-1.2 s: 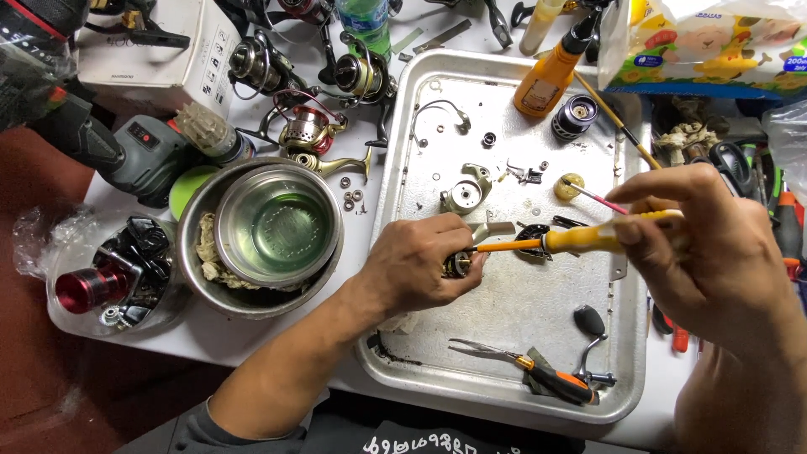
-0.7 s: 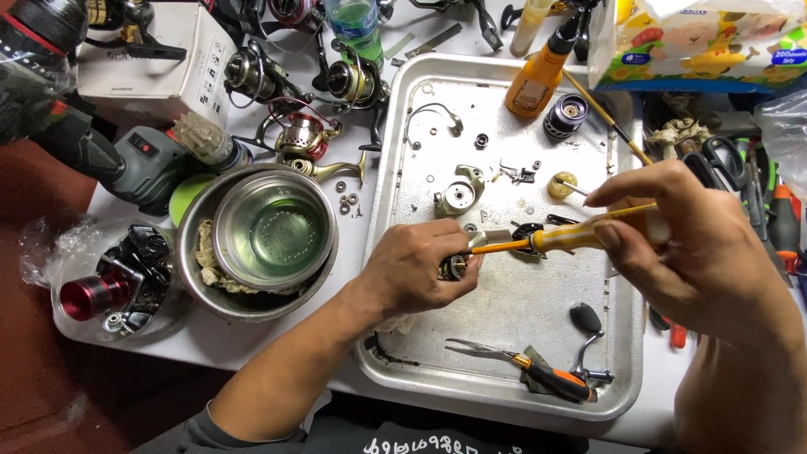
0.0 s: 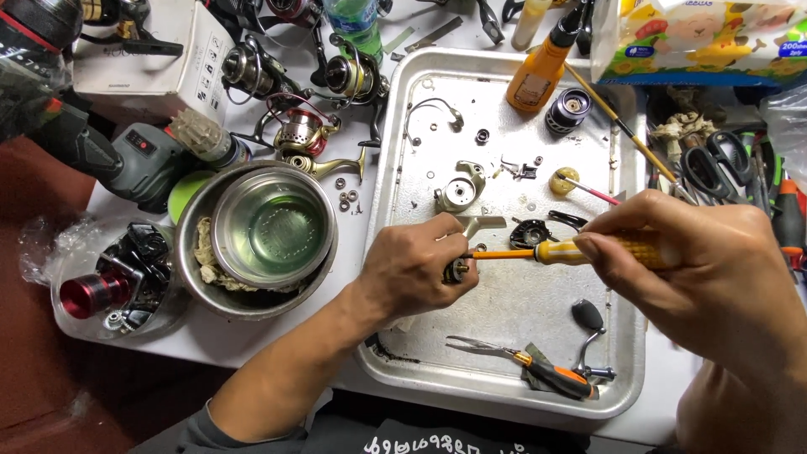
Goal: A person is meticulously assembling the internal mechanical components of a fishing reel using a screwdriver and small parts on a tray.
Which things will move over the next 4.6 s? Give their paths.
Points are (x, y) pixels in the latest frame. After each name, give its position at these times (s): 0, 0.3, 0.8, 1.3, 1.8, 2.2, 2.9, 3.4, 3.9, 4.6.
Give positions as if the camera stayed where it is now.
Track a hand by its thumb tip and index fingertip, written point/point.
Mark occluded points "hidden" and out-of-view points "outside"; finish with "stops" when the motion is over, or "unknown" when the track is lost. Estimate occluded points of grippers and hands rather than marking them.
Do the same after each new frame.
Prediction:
yellow-handled screwdriver: (567, 252) (568, 256) (571, 257) (570, 269) (588, 242) (645, 174) (668, 138) (577, 236) (576, 261) (565, 286)
silver fishing reel body: (458, 261) (458, 264) (458, 265) (463, 275) (463, 250) (472, 245) (474, 239) (474, 230) (486, 240) (453, 244)
left hand: (472, 259)/(453, 260) (474, 262)/(458, 261) (475, 265)/(461, 263) (476, 274)/(461, 277) (496, 286)/(474, 250) (480, 287)/(488, 251) (487, 281)/(485, 214) (503, 275)/(457, 154) (504, 288)/(464, 198) (479, 287)/(492, 254)
right hand: (586, 245)/(590, 239) (586, 255)/(587, 244) (586, 270)/(584, 252) (587, 284)/(570, 265) (626, 257)/(612, 200) (704, 183)/(677, 149) (754, 143)/(701, 141) (529, 259)/(523, 236) (515, 267)/(519, 243) (571, 318)/(558, 273)

